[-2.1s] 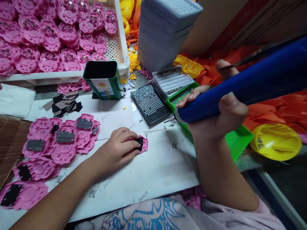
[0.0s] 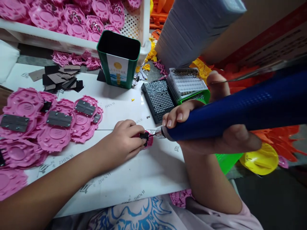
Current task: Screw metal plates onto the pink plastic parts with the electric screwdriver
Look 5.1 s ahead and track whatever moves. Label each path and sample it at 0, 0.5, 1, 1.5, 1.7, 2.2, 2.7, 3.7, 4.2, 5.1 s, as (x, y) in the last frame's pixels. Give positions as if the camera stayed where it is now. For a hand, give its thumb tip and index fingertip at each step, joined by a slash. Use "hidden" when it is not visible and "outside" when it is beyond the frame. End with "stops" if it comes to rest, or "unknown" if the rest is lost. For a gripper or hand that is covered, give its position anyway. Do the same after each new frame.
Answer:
blue electric screwdriver: (237, 112) (221, 117) (210, 124) (225, 125) (243, 115) (257, 79) (250, 81) hidden hidden (229, 146)
pink plastic part with black plate: (145, 139) (146, 139) (146, 139) (146, 139) (145, 140) (141, 151) (143, 147) (142, 149) stops
left hand: (145, 144)/(145, 147) (144, 144)/(143, 147) (144, 146)/(146, 147) (145, 145)/(146, 146) (144, 149)/(146, 147) (141, 161)/(144, 146) (144, 156)/(149, 142) (147, 146)/(148, 142) (145, 144)/(145, 148) (146, 144)/(144, 144)
right hand: (255, 132)/(217, 78) (238, 136)/(218, 82) (214, 139)/(209, 92) (214, 152)/(197, 90) (269, 126)/(251, 82) (231, 82)/(221, 69) (237, 83)/(240, 52) unknown

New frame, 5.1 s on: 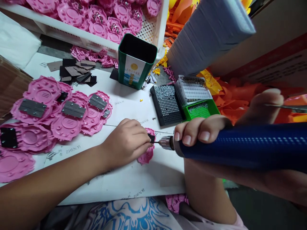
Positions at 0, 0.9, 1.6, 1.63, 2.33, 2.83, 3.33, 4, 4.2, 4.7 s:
blue electric screwdriver: (242, 146) (229, 125) (220, 130) (221, 129) (269, 103) (261, 95) (269, 94) (270, 93) (270, 93) (248, 120)
pink plastic part with black plate: (147, 146) (146, 145) (146, 145) (147, 146) (148, 145) (148, 145) (148, 144) (148, 144) (148, 143) (148, 137)
left hand: (152, 142)/(149, 143) (142, 164)/(148, 143) (143, 163)/(148, 143) (143, 163)/(148, 143) (144, 160)/(150, 143) (144, 159)/(149, 142) (144, 158)/(150, 142) (144, 158)/(151, 142) (144, 157)/(150, 140) (145, 153)/(148, 135)

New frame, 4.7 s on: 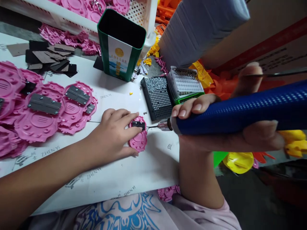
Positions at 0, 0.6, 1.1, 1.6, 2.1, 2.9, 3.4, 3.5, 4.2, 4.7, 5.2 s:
blue electric screwdriver: (240, 114) (221, 114) (218, 119) (229, 115) (242, 87) (243, 88) (211, 126) (201, 129) (194, 131) (193, 139) (211, 140)
pink plastic part with black plate: (138, 134) (138, 135) (139, 134) (138, 135) (143, 140) (144, 138) (141, 132) stops
left hand: (135, 151)/(138, 132) (136, 152)/(139, 132) (137, 151)/(138, 133) (137, 154)/(138, 133) (135, 141)/(144, 136) (138, 141)/(139, 133) (138, 138)/(136, 125) (138, 138)/(136, 126) (138, 137)/(136, 127) (140, 138)/(136, 127) (140, 139)/(135, 128)
right hand: (270, 122)/(256, 85) (245, 127)/(227, 91) (221, 141)/(217, 94) (251, 130)/(240, 76) (237, 84)/(210, 85) (246, 84)/(232, 67) unknown

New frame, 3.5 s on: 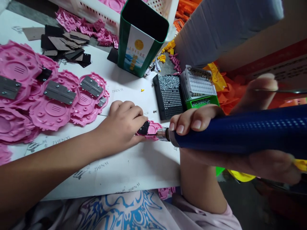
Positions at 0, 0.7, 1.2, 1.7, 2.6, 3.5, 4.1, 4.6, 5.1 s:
blue electric screwdriver: (240, 132) (229, 134) (226, 142) (246, 146) (287, 153) (251, 161) (229, 166) (250, 139) (252, 138)
pink plastic part with black plate: (149, 130) (149, 130) (150, 130) (149, 130) (156, 133) (153, 138) (153, 139) (152, 147) (56, 189)
left hand: (146, 136)/(145, 123) (146, 135)/(145, 124) (148, 136)/(145, 123) (148, 136)/(143, 124) (152, 138)/(145, 128) (145, 142)/(143, 140) (144, 141)/(141, 139) (145, 147)/(143, 139) (59, 181)/(50, 173)

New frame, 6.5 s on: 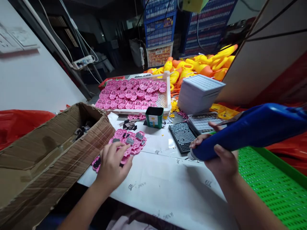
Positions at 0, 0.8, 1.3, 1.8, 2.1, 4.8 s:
blue electric screwdriver: (247, 131) (249, 138) (253, 138) (247, 133) (255, 130) (260, 127)
pink plastic part: hidden hidden (152, 94) (158, 98) (165, 140) (166, 154)
left hand: (128, 155)/(130, 148) (155, 95)/(154, 91) (155, 95)/(153, 91) (158, 116)/(157, 107) (161, 161)/(162, 148) unknown
right hand: (214, 144)/(208, 125) (213, 145)/(204, 131) (212, 143)/(203, 136) (218, 141)/(205, 136) (218, 140)/(207, 137) (216, 142)/(212, 127)

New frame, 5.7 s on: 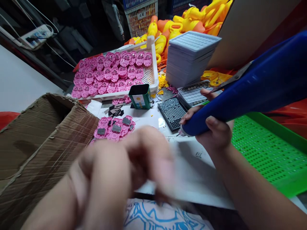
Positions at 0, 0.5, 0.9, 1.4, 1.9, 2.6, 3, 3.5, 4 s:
blue electric screwdriver: (245, 89) (257, 85) (261, 81) (257, 82) (273, 75) (279, 71) (293, 67) (252, 84) (231, 94)
small grey metal plate: hidden hidden hidden (116, 104) (138, 119) (159, 134) (159, 137) stops
right hand: (204, 117)/(199, 95) (208, 115)/(196, 110) (210, 111)/(197, 114) (206, 111)/(197, 114) (211, 111)/(201, 111) (210, 109)/(199, 113) (212, 106)/(203, 111) (211, 105)/(212, 86) (206, 108)/(208, 86)

